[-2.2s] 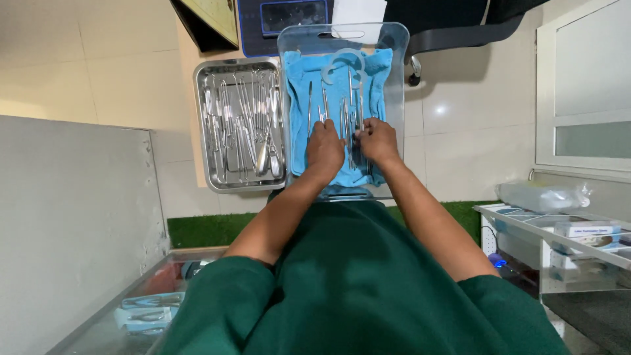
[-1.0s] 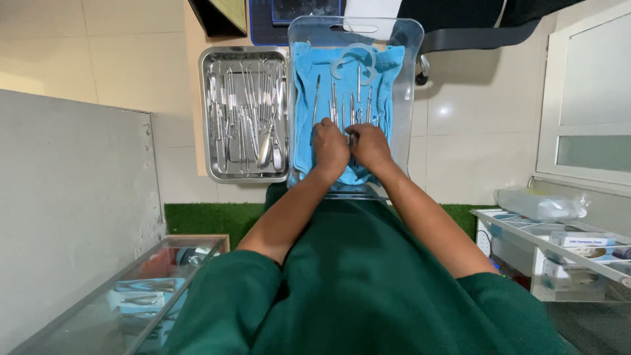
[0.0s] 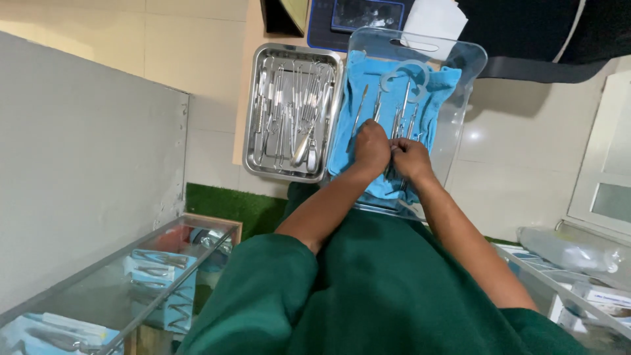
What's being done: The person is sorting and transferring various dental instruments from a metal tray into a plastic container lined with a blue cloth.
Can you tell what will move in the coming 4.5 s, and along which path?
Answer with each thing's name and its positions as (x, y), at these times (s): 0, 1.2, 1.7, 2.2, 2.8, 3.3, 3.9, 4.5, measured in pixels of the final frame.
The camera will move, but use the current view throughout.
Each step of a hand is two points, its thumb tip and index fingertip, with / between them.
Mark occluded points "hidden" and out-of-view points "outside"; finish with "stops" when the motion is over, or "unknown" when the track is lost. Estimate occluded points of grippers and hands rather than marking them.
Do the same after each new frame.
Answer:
bundle of thin steel dental instruments: (378, 116) (380, 147) (390, 134) (381, 123) (377, 114) stops
left hand: (385, 136)/(374, 128) (376, 167)/(387, 162) (382, 141)/(394, 139) (376, 134)/(388, 133) (359, 119)/(379, 114) (373, 122)/(387, 123) (367, 110)/(387, 120) (374, 122)/(386, 127)
right hand: (393, 147)/(387, 145) (382, 143)/(380, 150) (401, 123)/(395, 117) (389, 115)/(383, 107) (384, 99)/(379, 102) (377, 102)/(378, 109) (383, 94)/(382, 104) (372, 96)/(376, 106)

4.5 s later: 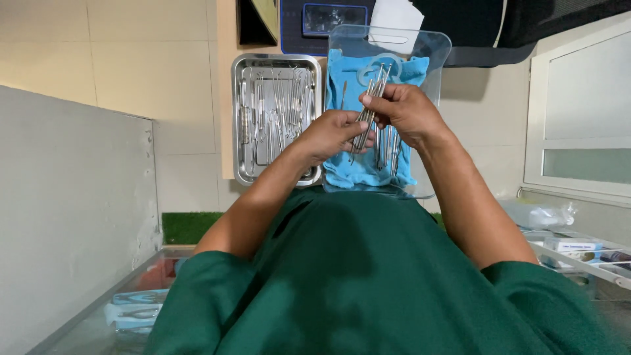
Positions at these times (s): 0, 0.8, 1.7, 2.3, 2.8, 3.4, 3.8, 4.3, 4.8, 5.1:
bundle of thin steel dental instruments: (370, 111) (373, 127) (347, 121) (225, 115) (202, 119) (233, 114) (229, 112) (204, 118) (210, 120) (211, 120)
thin steel dental probe: hidden hidden (387, 110) (275, 107) (255, 114) hidden hidden hidden hidden hidden
thin steel dental probe: hidden hidden hidden hidden hidden hidden (251, 107) (269, 107) hidden hidden
left hand: (366, 122)/(375, 125) (373, 141)/(378, 144) (354, 134)/(359, 128) (231, 120)/(237, 115) (208, 129)/(216, 123) (235, 125)/(244, 122) (232, 123)/(243, 115) (211, 133)/(217, 125) (215, 130)/(222, 121) (217, 129)/(223, 122)
right hand: (364, 98)/(368, 106) (373, 126)/(378, 133) (382, 125)/(374, 113) (273, 108)/(279, 96) (253, 111)/(261, 105) (237, 105)/(239, 106) (253, 99)/(253, 103) (266, 101)/(272, 102) (264, 108)/(271, 95) (267, 108)/(270, 98)

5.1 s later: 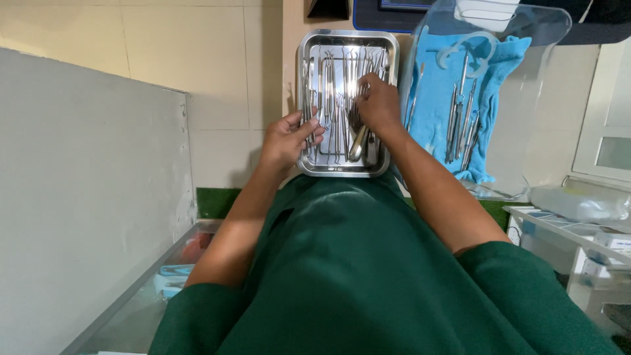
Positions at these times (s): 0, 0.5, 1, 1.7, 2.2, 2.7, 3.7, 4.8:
bundle of thin steel dental instruments: (307, 110) (308, 109) (308, 109) (321, 108) (328, 99) (329, 89) (354, 67) (375, 76)
thick-handled steel dental elevator: (358, 141) (358, 141) hidden hidden hidden (363, 126) (372, 126) (385, 122)
left hand: (314, 121)/(316, 112) (315, 120)/(317, 112) (317, 121)/(319, 112) (327, 121)/(329, 112) (335, 111)/(338, 104) (332, 103)/(336, 99) (351, 81)/(355, 84) (365, 90)/(368, 89)
right hand: (356, 97)/(361, 86) (345, 116)/(345, 95) (343, 157)/(358, 136) (353, 156)/(361, 138) (348, 155)/(360, 135) (359, 143)/(367, 133) (371, 141)/(379, 132) (369, 138)/(375, 140)

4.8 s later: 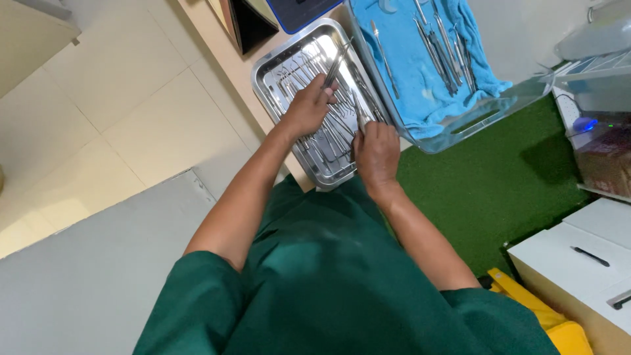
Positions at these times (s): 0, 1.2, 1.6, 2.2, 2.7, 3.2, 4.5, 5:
bundle of thin steel dental instruments: (332, 72) (305, 74) (283, 72) (263, 73) (270, 74) (252, 78) (253, 83) (254, 84)
thick-handled steel dental elevator: (361, 118) (353, 119) (354, 135) stops
thick-handled steel dental elevator: hidden (370, 116) (374, 132) stops
left hand: (330, 90)/(334, 86) (307, 89)/(313, 84) (289, 91)/(296, 87) (271, 91)/(279, 88) (277, 93)/(285, 90) (262, 97)/(268, 96) stops
right hand: (359, 133)/(366, 132) (354, 140)/(355, 130) (344, 142)/(344, 139) (329, 144)/(329, 143) (328, 134)/(326, 134) (320, 142)/(311, 124) (329, 155)/(334, 156) (327, 152)/(333, 149)

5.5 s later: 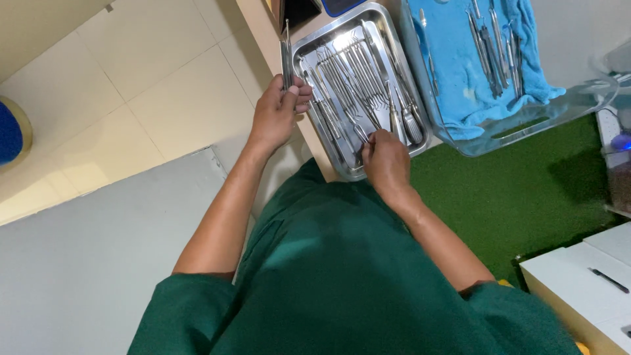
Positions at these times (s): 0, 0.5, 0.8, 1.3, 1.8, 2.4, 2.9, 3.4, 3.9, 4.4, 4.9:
bundle of thin steel dental instruments: (287, 67) (285, 65) (281, 66) (277, 68) (287, 77) stops
steel dental tweezers: (360, 132) (363, 130) (360, 132) (359, 128) hidden hidden hidden (377, 141) (378, 142) (379, 143) (360, 143)
right hand: (366, 144)/(371, 143) (383, 149)/(384, 146) (350, 151)/(354, 152) (348, 147)/(343, 139) (332, 126)/(334, 99) (333, 116)/(343, 84) (352, 76)/(348, 62) (351, 48)/(355, 41) (349, 89)/(361, 81) (367, 106)/(374, 103) (376, 151)/(375, 148)

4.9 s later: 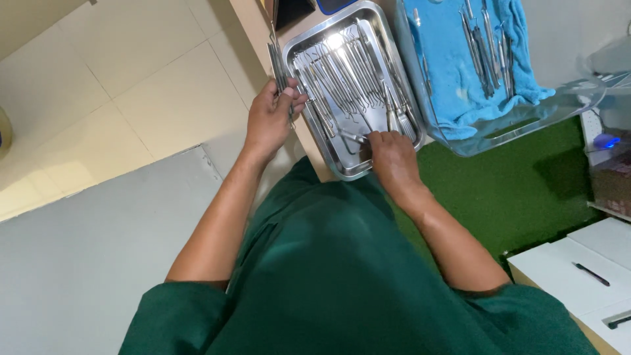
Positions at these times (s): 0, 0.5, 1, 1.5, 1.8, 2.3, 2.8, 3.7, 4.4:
steel dental tweezers: (358, 139) (367, 152) (349, 150) (350, 139) (349, 143) (358, 161) (354, 160) (360, 160) (360, 160)
left hand: (290, 88)/(297, 83) (289, 88)/(295, 83) (290, 89)/(295, 84) (290, 90)/(296, 86) (292, 90)/(297, 84) (293, 91)/(298, 86) (293, 91)/(298, 85) (298, 96)/(305, 92) (300, 96)/(307, 93)
right hand: (373, 148)/(373, 144) (387, 151)/(384, 149) (372, 159)/(363, 147) (370, 146)/(366, 142) (364, 149)/(363, 145) (380, 144)/(374, 134) (356, 167)/(350, 158) (387, 125)/(394, 122) (389, 81)/(388, 61)

